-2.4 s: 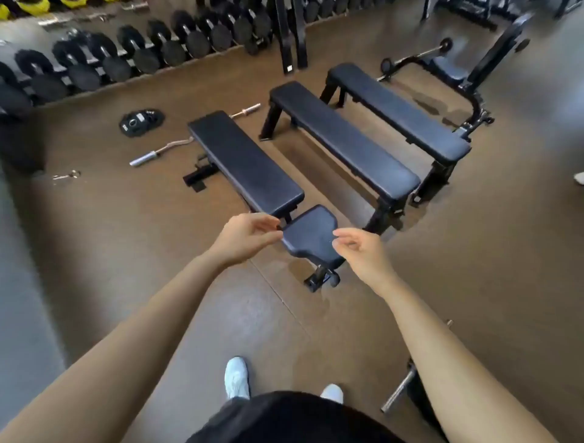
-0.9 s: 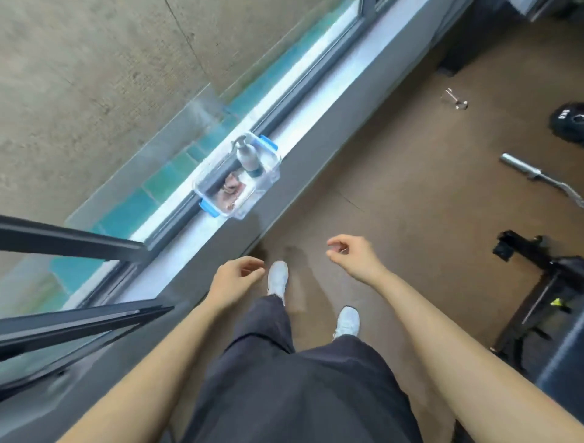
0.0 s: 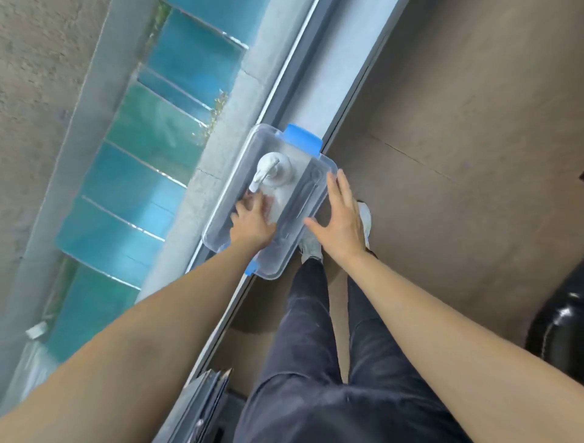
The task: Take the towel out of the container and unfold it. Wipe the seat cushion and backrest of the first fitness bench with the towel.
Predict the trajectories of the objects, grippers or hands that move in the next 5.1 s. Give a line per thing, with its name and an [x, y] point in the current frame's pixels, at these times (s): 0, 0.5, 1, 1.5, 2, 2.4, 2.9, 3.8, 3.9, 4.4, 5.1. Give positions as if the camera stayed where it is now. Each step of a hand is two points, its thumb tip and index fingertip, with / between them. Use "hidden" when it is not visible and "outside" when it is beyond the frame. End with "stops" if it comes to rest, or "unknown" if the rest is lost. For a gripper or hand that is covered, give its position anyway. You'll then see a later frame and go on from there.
pink and white striped towel: [260, 203] [271, 214] [308, 235] [524, 366] outside outside outside outside outside outside outside
left hand: [275, 225]/[260, 193] [273, 229]/[271, 215] [299, 255]/[309, 253] [474, 374]/[503, 385] outside outside outside outside outside outside outside
right hand: [306, 219]/[332, 172] [308, 222]/[331, 172] [318, 257]/[322, 225] [542, 381]/[556, 402] outside outside outside outside outside outside outside

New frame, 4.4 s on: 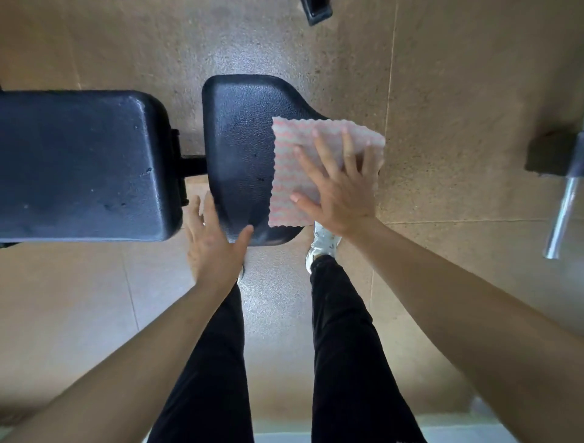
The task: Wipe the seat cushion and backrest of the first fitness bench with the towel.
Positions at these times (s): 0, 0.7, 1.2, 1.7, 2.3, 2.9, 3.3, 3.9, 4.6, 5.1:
pink and white striped towel: [319, 169] [281, 185] [259, 131] [238, 156] [241, 204] [201, 183] [210, 156] [201, 133] [279, 75] [350, 121]
left hand: [248, 228]/[210, 194] [239, 232]/[211, 197] [239, 242]/[215, 200] [209, 236]/[201, 217] [242, 220]/[213, 189] [185, 169]/[181, 183] [209, 171]/[210, 158] [242, 173]/[213, 139] [275, 122]/[274, 65] [333, 176]/[348, 117]
right hand: [294, 194]/[301, 149] [245, 227]/[244, 184] [237, 155]/[240, 108] [215, 199]/[214, 154] [271, 186]/[272, 146] [284, 215]/[279, 139] [285, 215]/[281, 140] [285, 215]/[282, 139] [287, 211]/[295, 151] [356, 199]/[374, 174]

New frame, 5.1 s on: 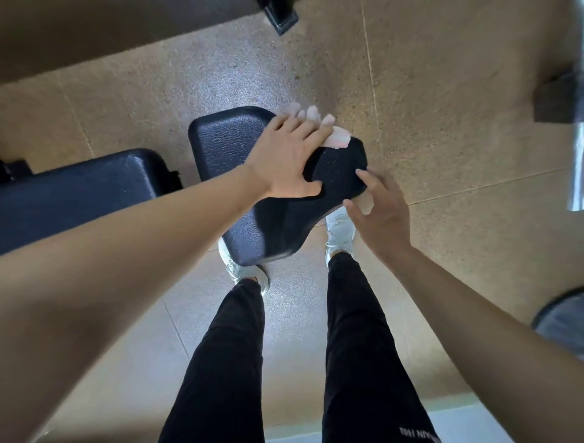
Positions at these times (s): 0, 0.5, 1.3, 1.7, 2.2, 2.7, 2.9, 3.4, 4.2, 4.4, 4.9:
pink and white striped towel: [324, 130] [304, 126] [349, 206] [302, 238] [260, 263] [168, 261] [155, 258] [110, 244] [86, 233] [98, 228] [109, 211]
left hand: [320, 185]/[323, 125] [297, 199]/[288, 150] [295, 230]/[278, 180] [248, 274]/[233, 237] [178, 293]/[144, 263] [155, 305]/[135, 269] [138, 303]/[128, 275] [120, 268]/[116, 274] [95, 281]/[89, 280] [99, 292]/[92, 284] [108, 293]/[69, 277]
right hand: [348, 200]/[360, 172] [316, 143]/[303, 115] [355, 203]/[350, 201] [304, 233]/[302, 238] [260, 261]/[259, 264] [167, 266]/[170, 258] [162, 275]/[163, 264] [116, 251]/[116, 236] [119, 253]/[120, 240] [121, 252]/[114, 228] [108, 226]/[88, 184]

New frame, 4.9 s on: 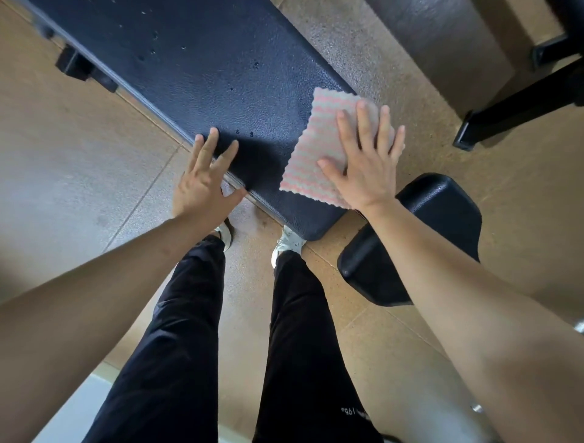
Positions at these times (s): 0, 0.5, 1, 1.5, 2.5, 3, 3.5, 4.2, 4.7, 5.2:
pink and white striped towel: [333, 149] [300, 177] [293, 87] [243, 123] [172, 82] outside [125, 2] outside outside outside
left hand: [242, 189]/[232, 142] [227, 192]/[228, 148] [204, 179]/[209, 139] [140, 104]/[108, 42] [94, 93]/[88, 46] [48, 9]/outside [53, 17]/outside [13, 5]/outside outside outside
right hand: [321, 158]/[345, 116] [258, 213]/[268, 168] [273, 86]/[299, 44] [204, 160]/[210, 118] [149, 128]/[138, 88] outside [84, 48]/[85, 1] outside [12, 1]/outside outside

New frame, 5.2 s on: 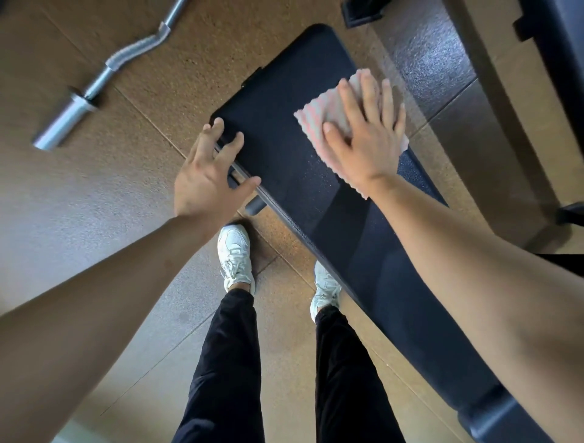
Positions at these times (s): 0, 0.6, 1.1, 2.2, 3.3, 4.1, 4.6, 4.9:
pink and white striped towel: [347, 128] [292, 144] [309, 73] [260, 129] [241, 74] outside [356, 33] [375, 62]
left hand: [254, 178]/[236, 136] [232, 174]/[217, 132] [225, 185]/[212, 133] [248, 143]/[232, 94] [258, 118]/[241, 98] [324, 78]/outside [336, 78]/[357, 43] [352, 118]/[374, 78]
right hand: [330, 124]/[346, 84] [255, 184]/[256, 142] [286, 55]/[305, 19] [316, 168]/[331, 111] [323, 187]/[347, 129] [320, 206]/[355, 146] [319, 200]/[358, 139] [320, 205]/[359, 153]

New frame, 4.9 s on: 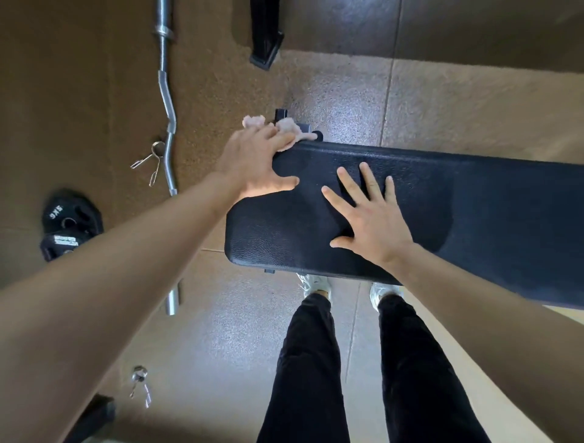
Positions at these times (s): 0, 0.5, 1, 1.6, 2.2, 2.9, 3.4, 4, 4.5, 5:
pink and white striped towel: [281, 131] [357, 136] [444, 144] [582, 154] outside outside outside outside [575, 315] [503, 301]
left hand: [299, 180]/[292, 134] [373, 203]/[368, 138] [445, 218]/[450, 151] [563, 233]/outside outside outside outside outside [476, 286]/[500, 256] [440, 283]/[462, 254]
right hand: [334, 246]/[329, 187] [440, 244]/[488, 208] [440, 251]/[478, 211] outside outside outside outside outside outside/[567, 307] [511, 298]/[495, 295]

